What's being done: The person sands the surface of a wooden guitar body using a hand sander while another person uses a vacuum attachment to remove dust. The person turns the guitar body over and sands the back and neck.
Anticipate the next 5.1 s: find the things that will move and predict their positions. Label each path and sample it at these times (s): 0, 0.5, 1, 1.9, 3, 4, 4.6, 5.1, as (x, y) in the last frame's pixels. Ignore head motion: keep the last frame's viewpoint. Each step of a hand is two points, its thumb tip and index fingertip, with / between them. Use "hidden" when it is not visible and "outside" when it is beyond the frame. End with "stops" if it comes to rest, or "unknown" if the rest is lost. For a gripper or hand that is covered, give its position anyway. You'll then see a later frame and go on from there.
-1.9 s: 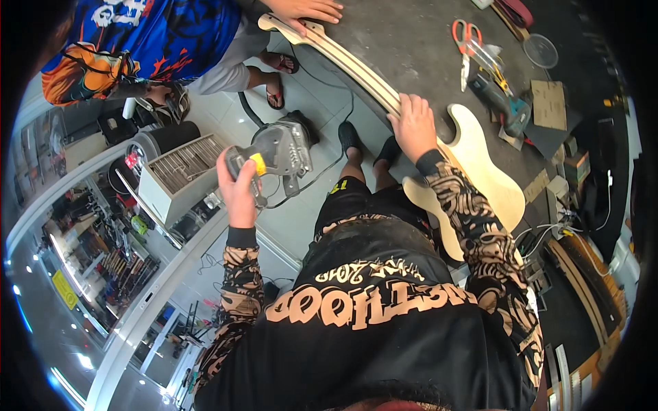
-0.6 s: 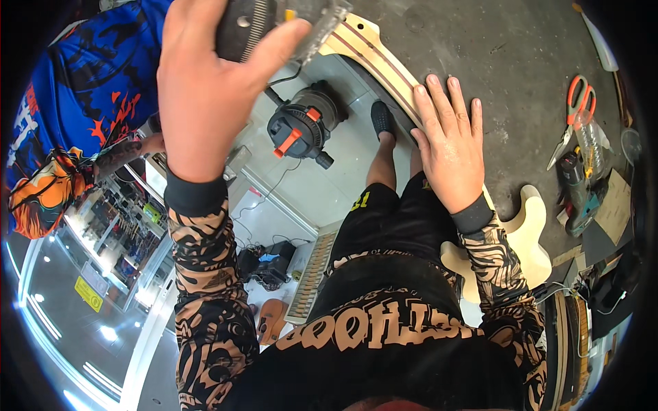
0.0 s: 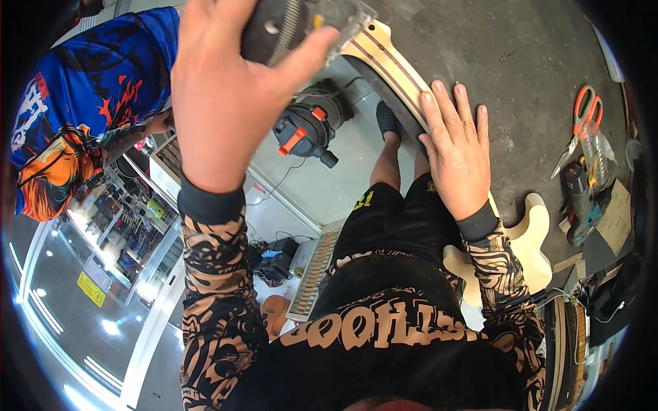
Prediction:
black electric palm sander: (303, 29) (350, 29) (283, 4) (246, 12) (279, 4) outside (327, 7) (332, 15)
left hand: (315, 27)/outside (367, 35)/outside (293, 11)/outside (248, 2)/outside outside (278, 4)/outside (357, 34)/outside (330, 28)/outside

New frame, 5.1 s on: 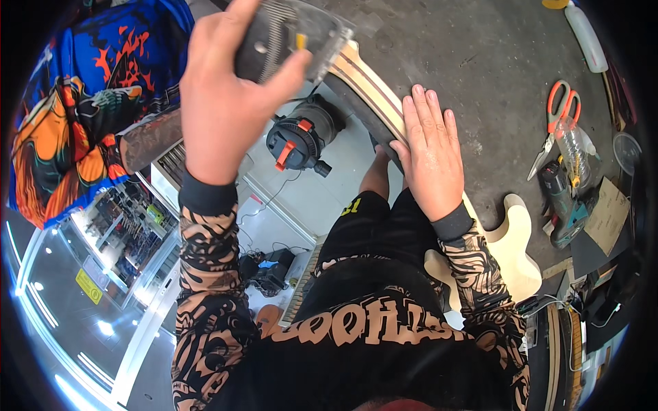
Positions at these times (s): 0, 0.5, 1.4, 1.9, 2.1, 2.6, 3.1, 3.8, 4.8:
unfinished wooden guitar: (469, 209) (468, 206) (455, 197) (467, 218) (468, 220) (471, 225) (473, 235) (477, 236) (466, 223)
black electric palm sander: (293, 43) (305, 53) (419, 185) (439, 211) (444, 214) (473, 232) (462, 240) (459, 252) (461, 258)
left hand: (293, 54)/outside (303, 64)/outside (422, 213)/(450, 173) (436, 225)/(463, 195) (436, 233)/(466, 204) (466, 246)/(502, 216) (460, 251)/(492, 231) (451, 258)/(482, 247) (465, 267)/(491, 236)
right hand: (400, 144)/(408, 97) (402, 142)/(411, 96) (458, 216)/(473, 184) (474, 231)/(479, 217) (477, 233)/(480, 227) (467, 233)/(480, 228) (486, 227)/(507, 219) (506, 211)/(532, 198) (501, 195)/(526, 176)

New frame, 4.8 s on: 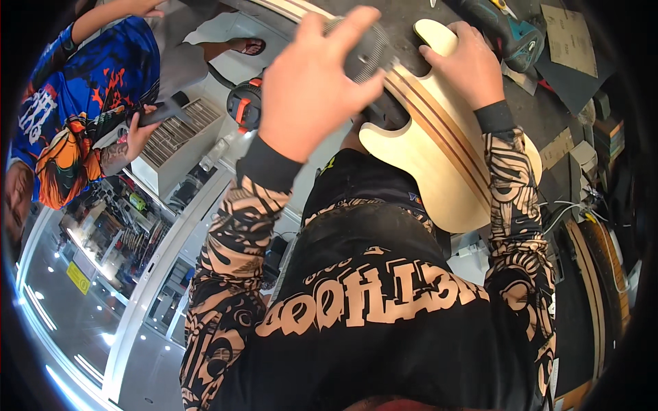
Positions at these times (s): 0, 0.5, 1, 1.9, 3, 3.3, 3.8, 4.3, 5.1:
unfinished wooden guitar: (409, 92) (412, 86) (410, 63) (401, 55) (389, 62) (392, 67) (394, 69) (397, 74) (392, 68)
black electric palm sander: (360, 51) (356, 35) (307, 18) (284, 15) outside (290, 1) outside outside outside
left hand: (380, 70)/(371, 9) (371, 60)/outside (318, 38)/outside (296, 43)/outside (262, 36)/outside (284, 56)/outside (238, 2)/outside outside outside
right hand: (430, 45)/(451, 25) (434, 50)/(443, 19) (446, 50)/(452, 9) (436, 95)/(457, 59) (411, 129)/(428, 67) (413, 135)/(423, 63) (417, 144)/(427, 74) (416, 148)/(422, 78) (412, 138)/(425, 72)

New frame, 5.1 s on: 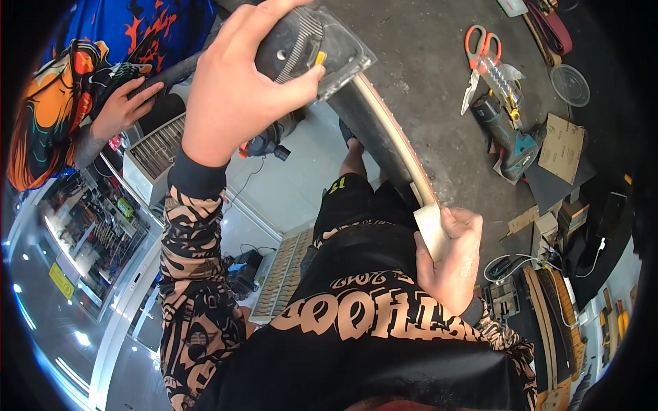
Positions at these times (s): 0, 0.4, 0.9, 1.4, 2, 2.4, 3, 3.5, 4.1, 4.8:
unfinished wooden guitar: (423, 187) (423, 187) (424, 188) (423, 184) (424, 186) (434, 205) (432, 204) (428, 202) (433, 215) (433, 202)
black electric palm sander: (314, 53) (315, 52) (342, 80) (349, 106) (321, 82) (386, 175) (388, 180) (383, 177) (380, 178) (387, 171)
left hand: (316, 69)/outside (320, 55)/outside (328, 105)/(336, 34) (335, 152)/(336, 84) (314, 111)/(297, 46) (380, 219)/(404, 176) (378, 229)/(396, 196) (369, 226)/(377, 197) (379, 211)/(406, 173) (376, 215)/(384, 189)
right hand: (422, 238)/(447, 207) (422, 242)/(443, 207) (422, 242)/(446, 206) (427, 237)/(455, 205) (434, 232)/(461, 202) (449, 231)/(460, 208) (450, 235)/(452, 223) (456, 229)/(457, 214) (471, 228)/(472, 210) (450, 217)/(473, 191)

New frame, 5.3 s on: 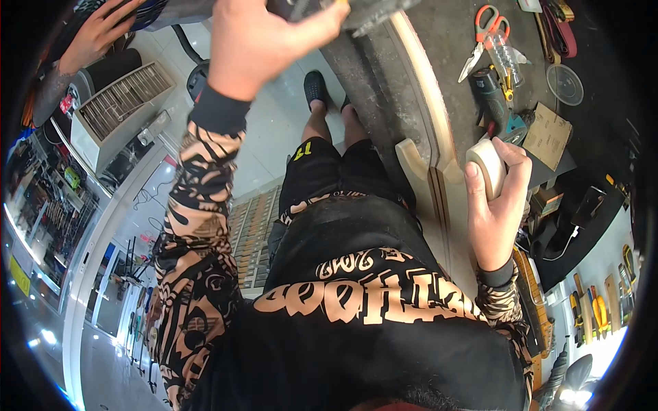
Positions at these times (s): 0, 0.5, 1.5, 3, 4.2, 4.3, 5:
unfinished wooden guitar: (444, 154) (447, 153) (445, 149) (434, 121) (439, 136) (441, 130) (443, 138)
black electric palm sander: (344, 10) (391, 37) (308, 100) (351, 147) (387, 134) (389, 130) (399, 128)
left hand: (342, 3)/outside (376, 64)/outside (286, 126)/(272, 27) (344, 164)/(371, 127) (370, 140)/(415, 110) (371, 137)/(417, 108) (380, 136)/(426, 113)
right hand: (472, 164)/(497, 143) (479, 161)/(500, 140) (462, 152)/(484, 132) (454, 151)/(480, 131) (457, 149)/(481, 136) (455, 149)/(479, 135) (460, 148)/(484, 136)

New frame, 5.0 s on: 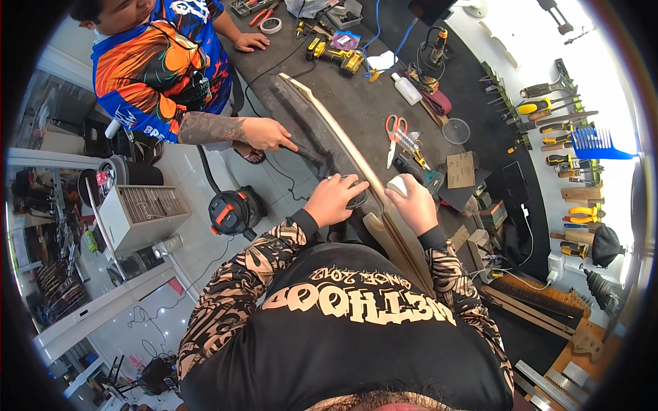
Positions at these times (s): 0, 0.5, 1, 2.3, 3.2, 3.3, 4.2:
unfinished wooden guitar: (378, 191) (391, 200) (426, 230) (478, 294) (461, 277) (459, 270) (440, 265)
black electric palm sander: (354, 194) (352, 195) (333, 192) stops
left hand: (347, 208)/(366, 184) (346, 207)/(363, 182) (408, 209)/(394, 173) (498, 210)/(505, 191) (455, 280)/(473, 253) (460, 279)/(473, 252) (441, 247)/(442, 217)
right hand: (388, 191)/(401, 181) (401, 204)/(413, 194) (436, 252)/(451, 238) (496, 305)/(490, 282) (459, 275)/(484, 266) (454, 274)/(488, 266) (443, 283)/(458, 278)

